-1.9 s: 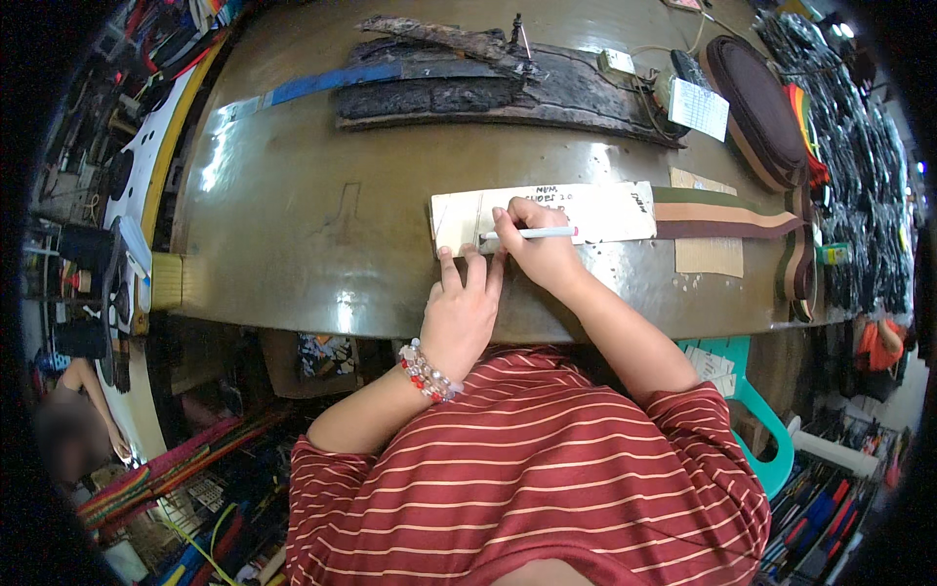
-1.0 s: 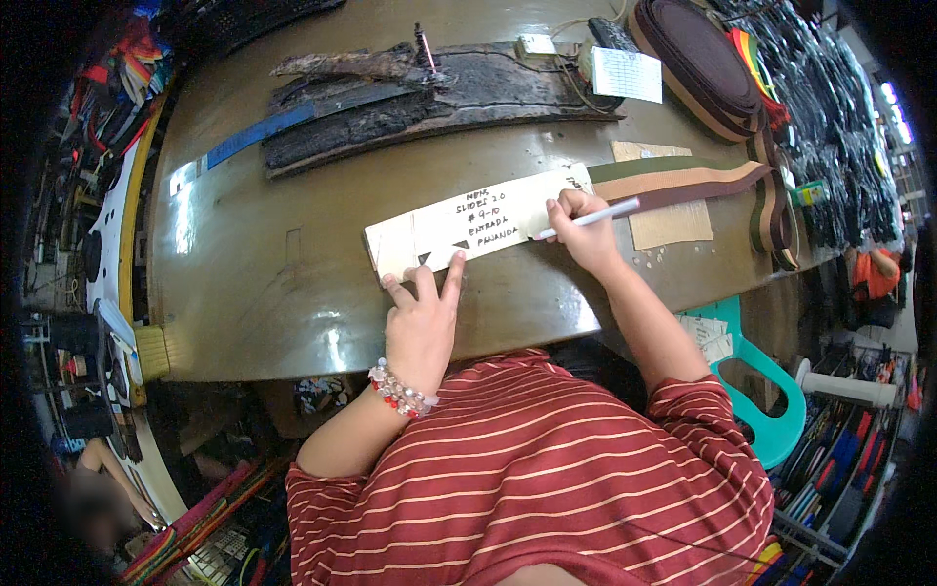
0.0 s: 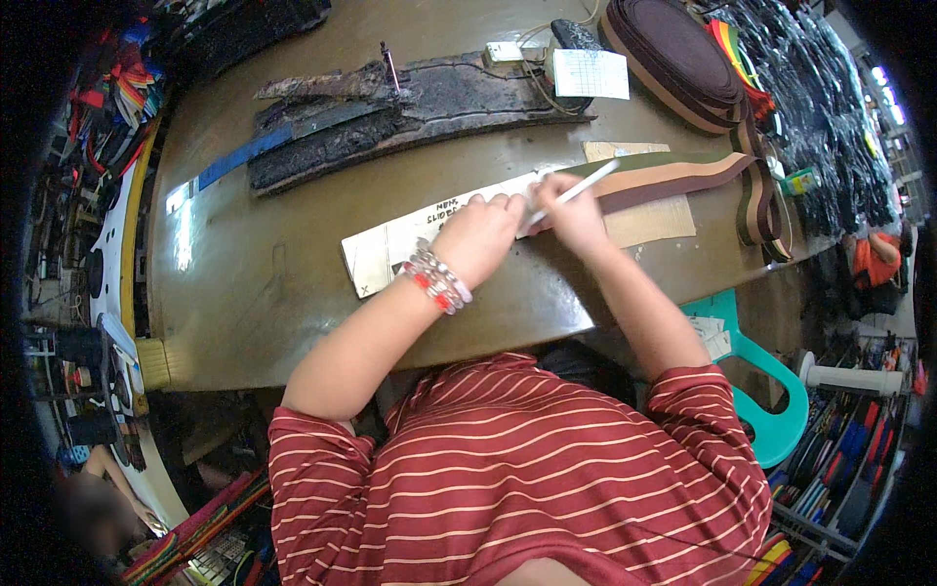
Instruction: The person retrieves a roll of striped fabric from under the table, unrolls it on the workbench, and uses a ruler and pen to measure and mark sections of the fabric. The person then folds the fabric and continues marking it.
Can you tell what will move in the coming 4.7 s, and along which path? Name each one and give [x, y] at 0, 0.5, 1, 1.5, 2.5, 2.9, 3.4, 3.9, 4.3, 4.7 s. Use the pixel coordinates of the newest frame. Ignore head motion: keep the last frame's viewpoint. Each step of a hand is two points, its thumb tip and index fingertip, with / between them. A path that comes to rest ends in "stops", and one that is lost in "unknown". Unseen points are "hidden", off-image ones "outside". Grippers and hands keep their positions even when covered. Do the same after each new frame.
white and yellow cardboard template: [436, 229] [452, 232] [423, 240] stops
white marking pencil: [574, 190] [602, 217] [603, 214] [568, 218] [484, 228] [528, 250] [544, 242] [518, 273] [467, 291] [484, 307]
left hand: [504, 227]/[514, 211] [520, 237]/[551, 209] [476, 254]/[518, 218] [510, 244]/[513, 229] [476, 267]/[490, 239] [492, 278]/[504, 259] [489, 304]/[491, 291] [472, 312]/[485, 292] [404, 293]/[412, 284] [439, 297]/[441, 292]
right hand: [543, 178]/[554, 199] [567, 187]/[585, 200] [571, 192]/[587, 214] [553, 184]/[537, 208] [491, 301]/[488, 291] [527, 220]/[515, 216] [529, 221]/[530, 226] [540, 227]/[519, 240] [592, 252]/[484, 271] [477, 305]/[461, 296]

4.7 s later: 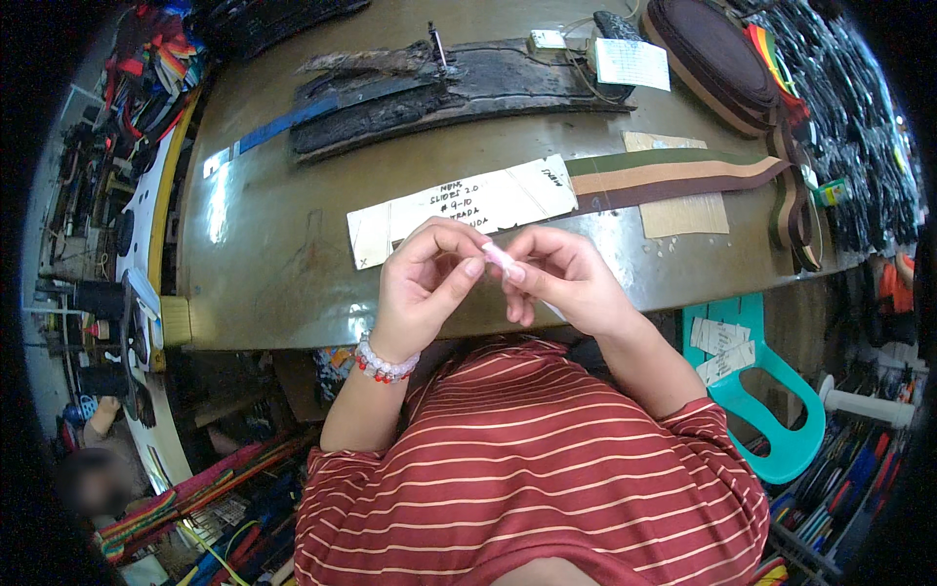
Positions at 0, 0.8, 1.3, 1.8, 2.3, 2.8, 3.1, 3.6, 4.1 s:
white marking pencil: [518, 275] [518, 275] [511, 282] [484, 299] [426, 311] [438, 292] [439, 291] [491, 139] [467, 22]
pink paper strip of pencil wrapping: hidden [462, 261] [440, 284] [392, 310] [343, 339] hidden hidden hidden hidden
left hand: [475, 261]/[477, 257] [422, 294]/[425, 294] [387, 330]/[390, 329] [336, 359]/[339, 359] [303, 394]/[303, 396] [248, 383]/[240, 383] [376, 283]/[364, 259] [430, 86]/[439, 98] [438, 42]/[436, 51]
right hand: [512, 271]/[496, 263] [504, 240]/[493, 232] [491, 247]/[487, 246] [445, 255]/[444, 246] [412, 258]/[400, 264] [420, 268]/[400, 265] [426, 267]/[414, 262] [479, 143]/[448, 112] [452, 30]/[455, 23]

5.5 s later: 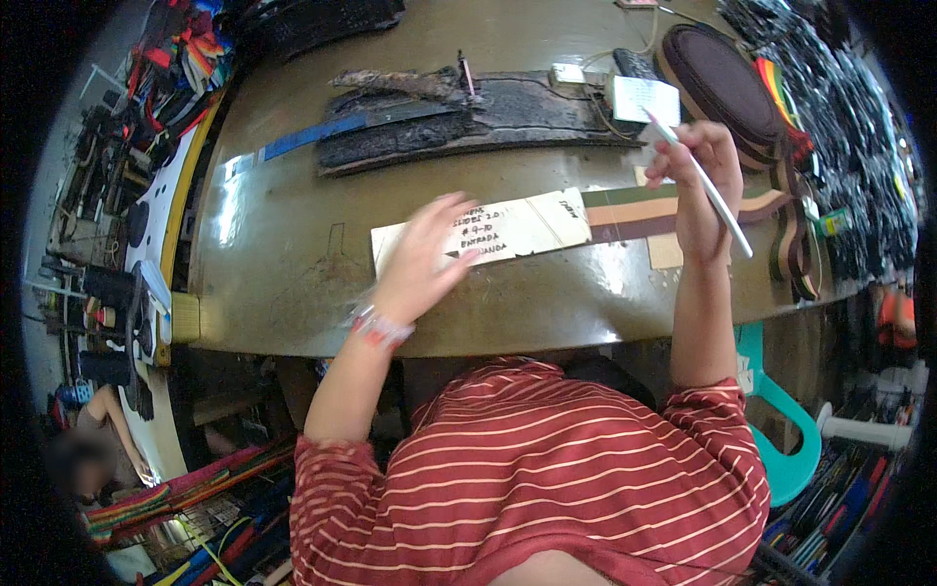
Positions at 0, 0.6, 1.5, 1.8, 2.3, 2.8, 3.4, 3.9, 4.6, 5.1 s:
white and yellow cardboard template: [483, 233] [729, 252] [529, 214] [528, 220] [503, 226] [512, 225] [512, 224] [506, 219] [503, 227] [459, 227]
white marking pencil: [701, 182] [775, 315] [463, 229] [460, 233] [600, 221] [513, 283] [583, 251] [623, 241] [664, 256] [637, 264]
green, tan and brown striped fabric strap: [637, 212] [520, 222] [375, 239] stops
left hand: [457, 262]/[448, 219] [614, 274]/[611, 216] [344, 281]/[340, 267] [372, 276]/[370, 259] [431, 287]/[449, 252] [441, 288]/[452, 250] [469, 270]/[482, 243] [503, 255]/[526, 227] [581, 241]/[588, 210] [548, 229]/[537, 186]
right hand: [678, 147]/[670, 133] [796, 289]/[778, 213] [448, 262]/[441, 225] [441, 262]/[438, 227] [577, 242]/[575, 199] [492, 278]/[491, 266] [547, 251]/[547, 244] [585, 238]/[589, 234] [630, 248]/[628, 241] [614, 251]/[618, 247]

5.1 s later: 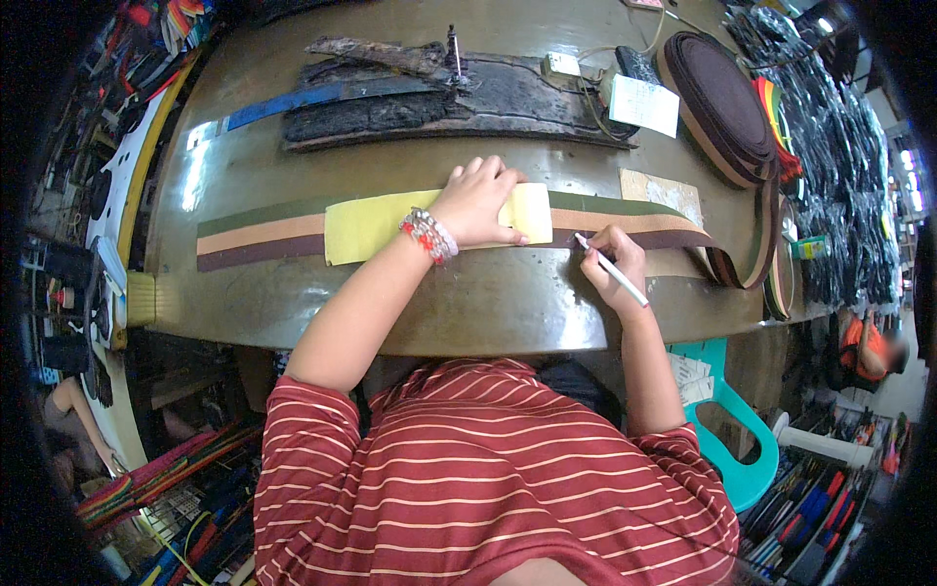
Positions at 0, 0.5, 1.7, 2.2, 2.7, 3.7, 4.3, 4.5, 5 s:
white and yellow cardboard template: [427, 212] [291, 203] [267, 269] [262, 262] [402, 204] stops
white marking pencil: [612, 270] [684, 241] hidden [505, 250] [409, 211] [571, 170] [385, 194] [437, 176] [508, 207]
green, tan and brown striped fabric strap: [578, 220] [472, 200] [481, 186] [276, 224] stops
left hand: [523, 224]/[516, 178] [358, 172]/[336, 159] [290, 213]/[268, 203] [179, 163]/[261, 176] [333, 274]/[321, 240] [370, 277]/[358, 233] [370, 278]/[357, 236] [371, 275]/[360, 233] [370, 270]/[370, 227]
right hand: [590, 254]/[594, 249] [676, 218]/[682, 205] [739, 166]/[734, 168] [457, 312]/[466, 181] [391, 240]/[373, 202] [558, 144]/[543, 122] [368, 200]/[367, 206] [402, 173]/[395, 190] [463, 201]/[464, 203]

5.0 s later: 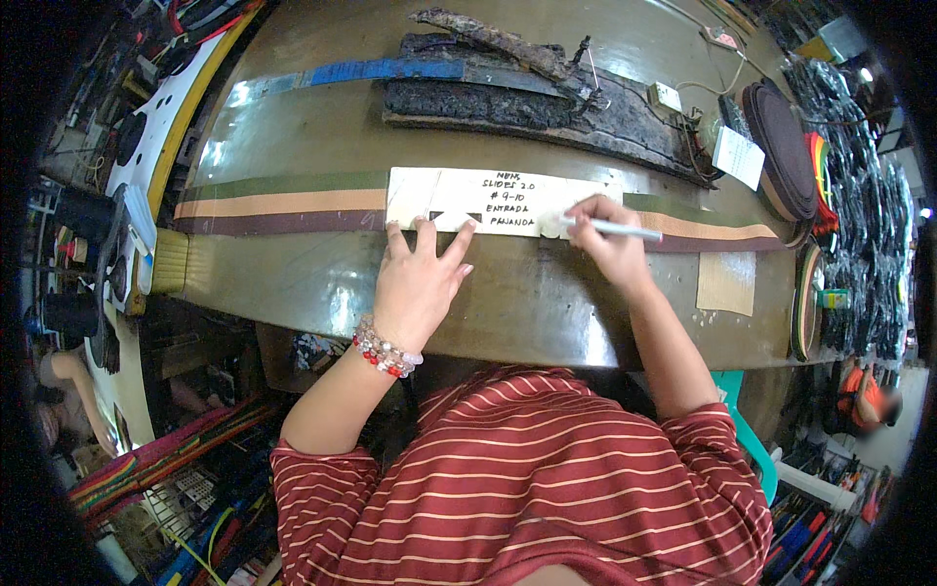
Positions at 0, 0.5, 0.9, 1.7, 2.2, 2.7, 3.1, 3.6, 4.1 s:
white and yellow cardboard template: [507, 202] [506, 204] [502, 200] [470, 195] [477, 188] [263, 196] [355, 153] [528, 195] [520, 208]
white marking pencil: [612, 227] [602, 253] [627, 225] [645, 253] [706, 240] [746, 220] [776, 267] [570, 201] [563, 216]
green, tan and brown striped fabric strap: [359, 201] [359, 201] [359, 201] [359, 201] [359, 201] [527, 188] [517, 217] [380, 201] [380, 201]
left hand: [459, 266]/[469, 222] [453, 262]/[464, 223] [551, 233]/[575, 197] [550, 223]/[568, 200] [587, 208]/[553, 182] [344, 181]/[320, 162] [357, 95]/[344, 102] [322, 177]/[325, 151] [458, 274]/[455, 236]
right hand: [570, 213]/[567, 215] [577, 243]/[572, 240] [588, 227]/[580, 225] [619, 237]/[621, 235] [694, 214]/[685, 206] [748, 223]/[752, 197] [747, 253]/[764, 246] [543, 234]/[541, 180] [536, 243]/[538, 207]

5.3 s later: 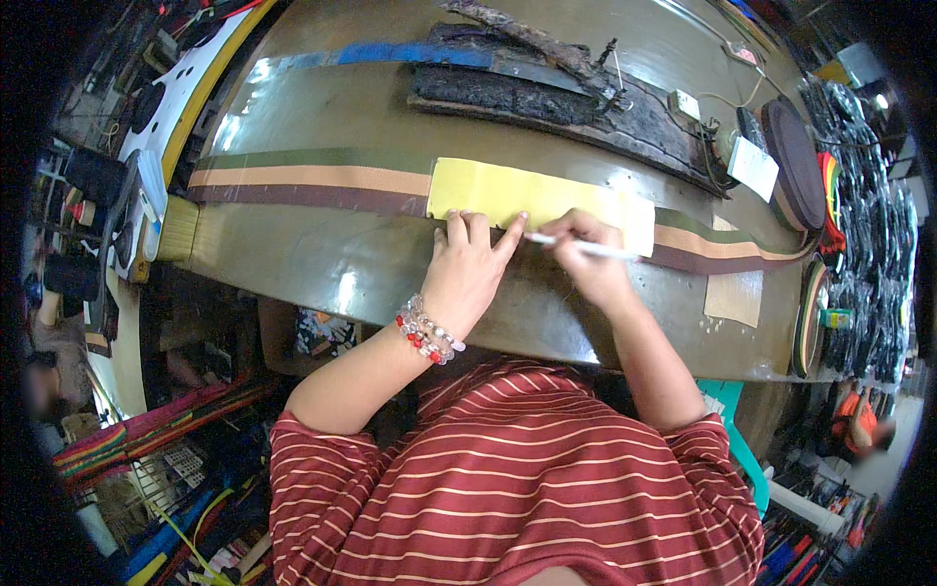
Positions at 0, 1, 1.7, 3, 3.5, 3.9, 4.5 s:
white and yellow cardboard template: [543, 204] [539, 203] [513, 196] [316, 224] [306, 266] [292, 263] [290, 281]
white marking pencil: [583, 246] [688, 233] [656, 276] [806, 215] [793, 201] [793, 229] [723, 297]
green, tan and brown striped fabric strap: [398, 182] [398, 182] [398, 182] [560, 168] [540, 188] [493, 176] [525, 224]
left hand: [484, 254]/[515, 215] [552, 224]/[587, 209] [598, 248]/[597, 186] [354, 155]/[334, 152] [313, 202]/[300, 194] [295, 192]/[286, 177] [144, 123]/[227, 148]
right hand: [556, 240]/[550, 237] [673, 212]/[664, 218] [633, 263]/[639, 261] [791, 187]/[797, 186] [779, 187]/[796, 199] [779, 200]/[775, 188] [647, 331]/[677, 207]

